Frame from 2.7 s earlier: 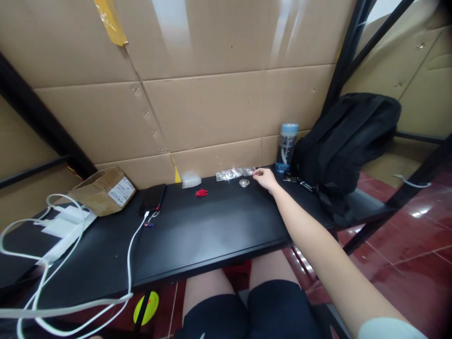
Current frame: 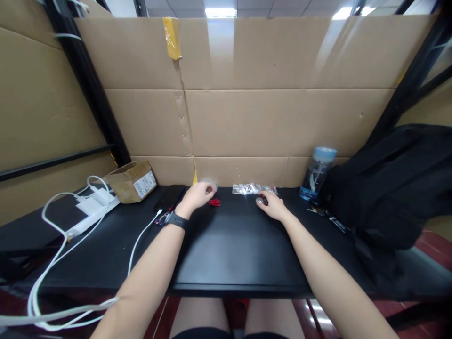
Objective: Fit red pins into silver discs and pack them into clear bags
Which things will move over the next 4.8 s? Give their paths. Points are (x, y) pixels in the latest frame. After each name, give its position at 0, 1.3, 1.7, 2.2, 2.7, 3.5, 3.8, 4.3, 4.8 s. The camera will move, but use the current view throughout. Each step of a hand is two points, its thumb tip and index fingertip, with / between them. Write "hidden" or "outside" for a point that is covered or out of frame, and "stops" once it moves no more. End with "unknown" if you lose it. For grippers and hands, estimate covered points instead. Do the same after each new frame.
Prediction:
silver disc: (261, 201) (248, 199) (240, 199) (238, 200) (242, 204) (241, 218) stops
red pin: hidden (231, 198) (236, 198) (236, 199) (239, 204) (242, 213) stops
left hand: (211, 193)/(212, 192) (232, 198)/(234, 198) (237, 199)/(238, 200) (236, 201)/(238, 201) (240, 204)/(240, 205) (242, 216)/(241, 217) (235, 205)/(237, 202) (212, 207)/(215, 203) (218, 205)/(218, 207)
right hand: (259, 203)/(257, 196) (246, 204)/(248, 193) (240, 206)/(242, 195) (238, 207)/(241, 200) (242, 202)/(243, 208) (243, 208)/(243, 212) (258, 201)/(256, 199) (259, 205)/(260, 200) (260, 202)/(262, 194)

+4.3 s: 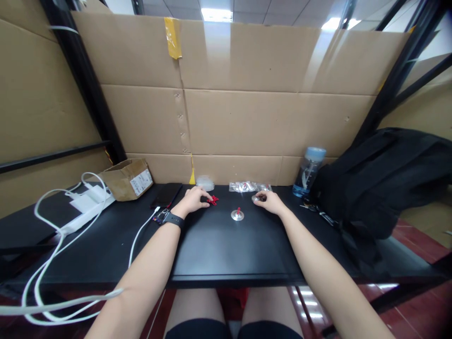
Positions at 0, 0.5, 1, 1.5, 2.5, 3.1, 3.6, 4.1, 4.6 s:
silver disc: (237, 216) (237, 216) (237, 216) (237, 216) (237, 216) (237, 216) (237, 215) (236, 200) (236, 202)
silver disc: (256, 200) (256, 198) (255, 194) (241, 192) (239, 193) (234, 205) (228, 203) (235, 200) (235, 202)
red pin: (239, 210) (239, 210) (239, 210) (239, 210) (239, 210) (239, 210) (239, 211) (240, 200) (239, 201)
red pin: hidden (213, 200) (219, 190) (234, 193) (236, 194) (234, 201) (225, 199) (232, 200) (232, 202)
left hand: (210, 205)/(212, 201) (215, 203)/(215, 204) (219, 189)/(220, 190) (236, 195)/(236, 193) (237, 195)/(237, 196) (235, 202)/(235, 202) (227, 200)/(227, 202) (233, 199)/(234, 201) (236, 202)/(236, 204)
right hand: (255, 202)/(255, 198) (256, 199)/(257, 192) (250, 196)/(254, 192) (241, 201)/(244, 189) (240, 196)/(239, 199) (237, 203)/(239, 204) (238, 213)/(239, 215) (237, 200)/(240, 201) (237, 202)/(235, 195)

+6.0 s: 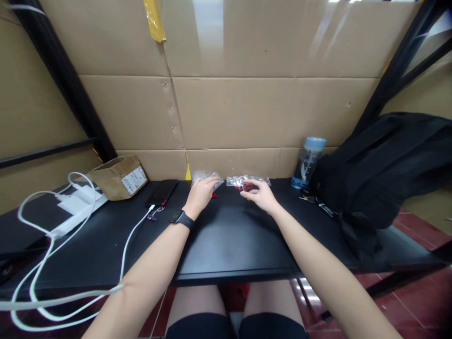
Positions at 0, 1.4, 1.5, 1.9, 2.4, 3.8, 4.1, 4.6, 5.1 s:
silver disc: (244, 187) (245, 187) (245, 187) (248, 185) (247, 187) (241, 203) stops
silver disc: (243, 187) (244, 187) (244, 187) (247, 185) (246, 187) (239, 203) stops
red pin: (249, 188) (249, 189) (249, 189) (252, 187) (251, 188) (244, 200) hidden hidden hidden
small clear bag: hidden (199, 180) (199, 180) (226, 190) (231, 200) (234, 198) (234, 198) (236, 202) (239, 208)
left hand: (214, 185)/(221, 183) (194, 189)/(198, 187) (191, 185)/(195, 184) (226, 192)/(229, 193) (231, 207)/(238, 209) (236, 225)/(244, 214) (237, 226)/(245, 214) (236, 224)/(243, 217) (230, 216)/(232, 211)
right hand: (241, 194)/(241, 183) (242, 195)/(243, 184) (242, 194)/(243, 184) (245, 191)/(246, 181) (244, 195)/(244, 183) (244, 211)/(246, 205) (244, 207)/(243, 201) (244, 199)/(242, 195) (248, 198)/(246, 199)

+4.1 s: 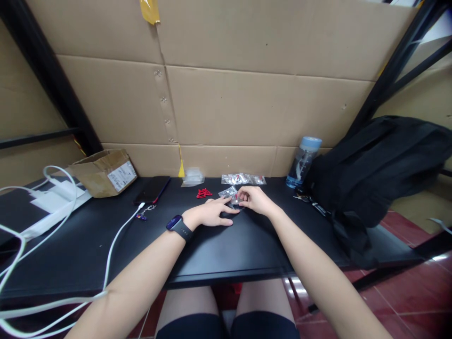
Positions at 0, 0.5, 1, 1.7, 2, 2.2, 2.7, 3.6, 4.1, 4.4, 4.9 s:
silver disc: (235, 200) (235, 198) (234, 199) (231, 196) (231, 200) (231, 201) (230, 197) (231, 194) (256, 177) (251, 178) hidden
silver disc: (234, 200) (234, 198) (233, 199) (230, 196) (231, 200) (230, 201) (230, 197) (230, 194) (256, 177) (251, 178) hidden
small clear bag: (229, 196) (232, 200) (234, 206) (231, 196) (231, 201) (231, 201) (230, 197) (230, 194) (257, 177) (252, 178) hidden
left hand: (232, 224)/(240, 212) (231, 223)/(238, 215) (225, 214)/(226, 209) (223, 201)/(224, 189) (224, 203)/(228, 197) (225, 201)/(231, 195) (219, 198)/(226, 188) (222, 193)/(227, 182) (202, 185)/(207, 179) (198, 190)/(203, 188) (208, 195)/(210, 195)
right hand: (240, 205)/(238, 199) (239, 197)/(237, 193) (243, 197)/(241, 197) (241, 198)/(242, 200) (236, 206)/(233, 200) (235, 210)/(231, 202) (238, 197)/(238, 204) (235, 195)/(236, 197) (261, 177)/(261, 179) (256, 177)/(259, 180) (246, 189)/(248, 185)

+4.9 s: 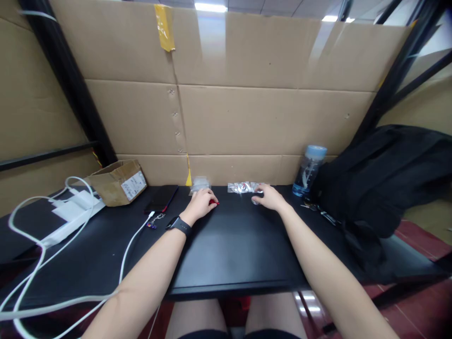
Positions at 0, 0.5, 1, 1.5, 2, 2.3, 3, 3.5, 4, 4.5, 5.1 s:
silver disc: (256, 200) (257, 197) (249, 191) (233, 194) (230, 194) (231, 194) (233, 195) (235, 204) (241, 214) stops
red pin: hidden hidden (227, 196) (228, 195) (227, 194) (228, 194) (229, 195) (235, 201) (241, 211) stops
left hand: (216, 204)/(217, 204) (220, 198)/(220, 201) (230, 198)/(231, 197) (230, 194)/(231, 196) (228, 195)/(230, 196) (228, 197)/(230, 196) (231, 195)/(231, 196) (235, 205)/(235, 202) (207, 200)/(208, 201) (210, 209)/(209, 208) (225, 200)/(224, 201)
right hand: (253, 198)/(255, 193) (255, 202)/(254, 197) (247, 196)/(246, 191) (234, 201)/(234, 189) (231, 202)/(233, 193) (231, 202)/(233, 193) (234, 198)/(235, 199) (238, 198)/(237, 200) (246, 202)/(245, 203) (256, 203)/(254, 198) (251, 198)/(250, 191)

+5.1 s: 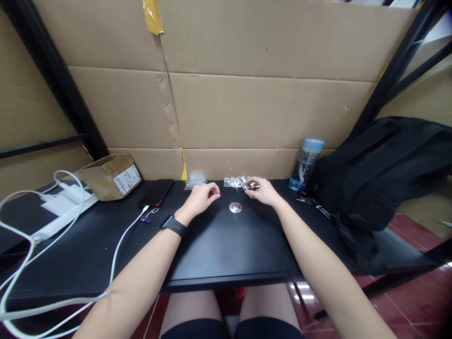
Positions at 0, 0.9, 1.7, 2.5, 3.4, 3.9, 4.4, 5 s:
silver disc: (235, 207) (235, 207) (235, 207) (235, 207) (230, 195) (228, 195) (234, 189) (246, 181)
silver disc: (248, 186) (227, 188) (228, 188) (229, 200) (228, 195) (227, 195) (233, 189) (245, 181)
red pin: (236, 204) (236, 204) (236, 204) hidden (234, 193) (232, 194) (238, 192) (250, 181)
red pin: (218, 195) (223, 187) (226, 190) (229, 197) (224, 193) (224, 194) (229, 191) (241, 181)
small clear bag: hidden hidden hidden hidden hidden hidden (195, 179) (232, 192)
left hand: (220, 194)/(219, 194) (225, 189)/(225, 190) (226, 190)/(227, 191) (226, 205)/(229, 198) (226, 195)/(225, 196) (226, 195)/(227, 196) (193, 190)/(194, 186) (226, 198)/(225, 199)
right hand: (246, 192)/(246, 185) (227, 196)/(229, 190) (232, 190)/(228, 193) (232, 195)/(232, 198) (230, 195)/(232, 196) (228, 194)/(227, 188) (233, 198)/(233, 185) (242, 186)/(245, 175)

